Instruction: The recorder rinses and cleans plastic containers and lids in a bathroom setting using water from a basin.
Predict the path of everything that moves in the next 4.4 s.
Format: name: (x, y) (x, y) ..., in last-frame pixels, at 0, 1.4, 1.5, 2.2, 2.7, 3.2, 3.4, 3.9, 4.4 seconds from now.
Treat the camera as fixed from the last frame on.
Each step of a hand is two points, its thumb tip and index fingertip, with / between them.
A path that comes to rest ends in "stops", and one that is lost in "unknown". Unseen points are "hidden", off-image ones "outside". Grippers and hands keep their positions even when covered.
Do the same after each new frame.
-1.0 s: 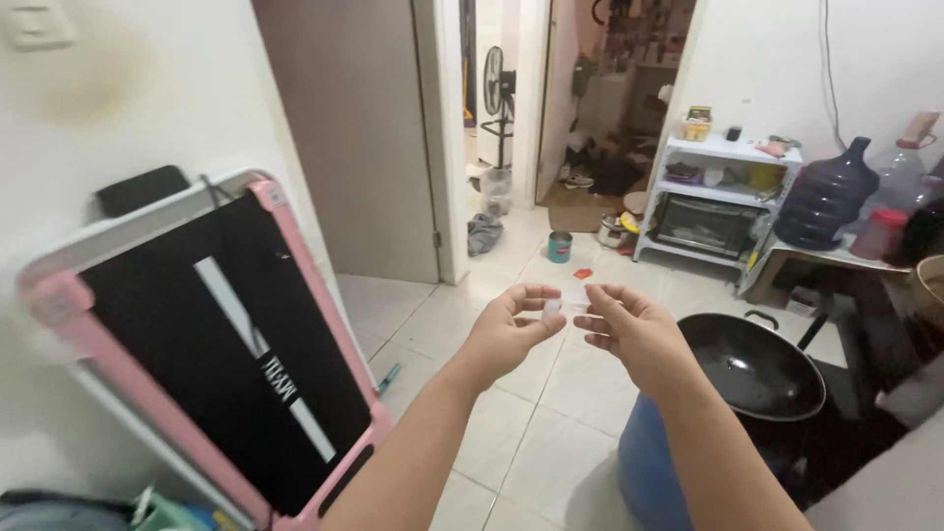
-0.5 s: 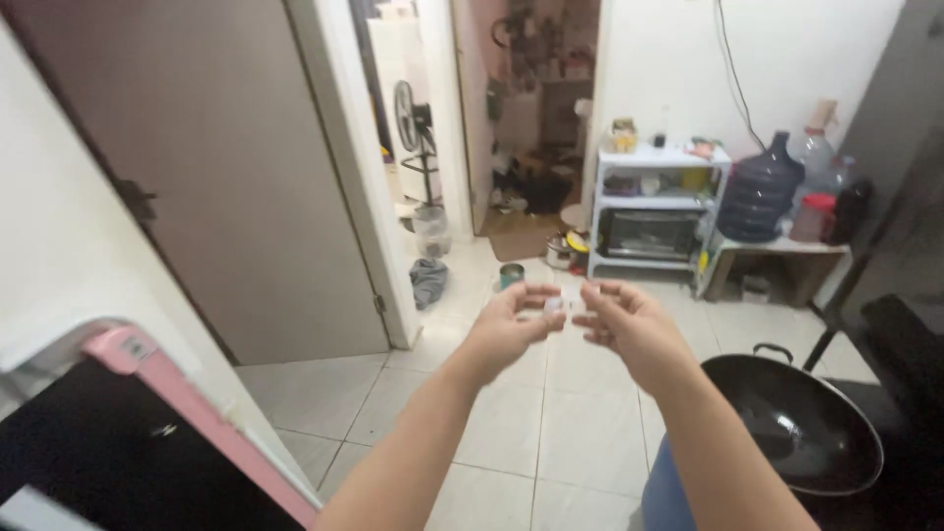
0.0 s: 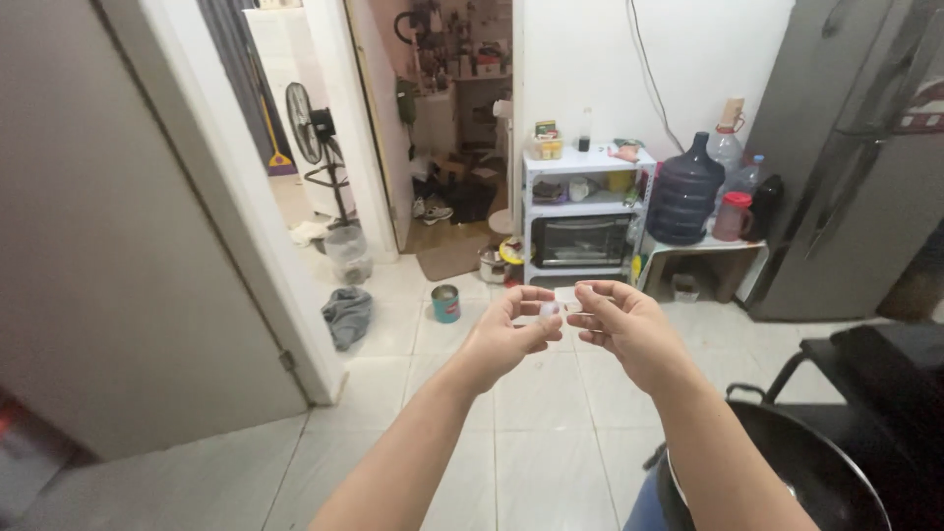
small translucent plastic flip-top cap: (559, 304) (645, 224) (645, 212) (636, 166) (610, 122) (584, 114) (580, 110) (564, 103) (568, 115)
left hand: (554, 324)/(549, 302) (635, 213)/(646, 218) (633, 201)/(643, 211) (626, 159)/(635, 168) (604, 122)/(609, 121) (587, 108)/(586, 105) (582, 104)/(582, 100) (572, 105)/(567, 102) (574, 115)/(570, 115)
right hand: (585, 294)/(577, 296) (667, 220)/(654, 227) (667, 210)/(650, 219) (655, 156)/(638, 168) (621, 118)/(612, 131) (591, 110)/(586, 121) (587, 105)/(581, 115) (615, 125)/(607, 137) (596, 223)/(605, 222)

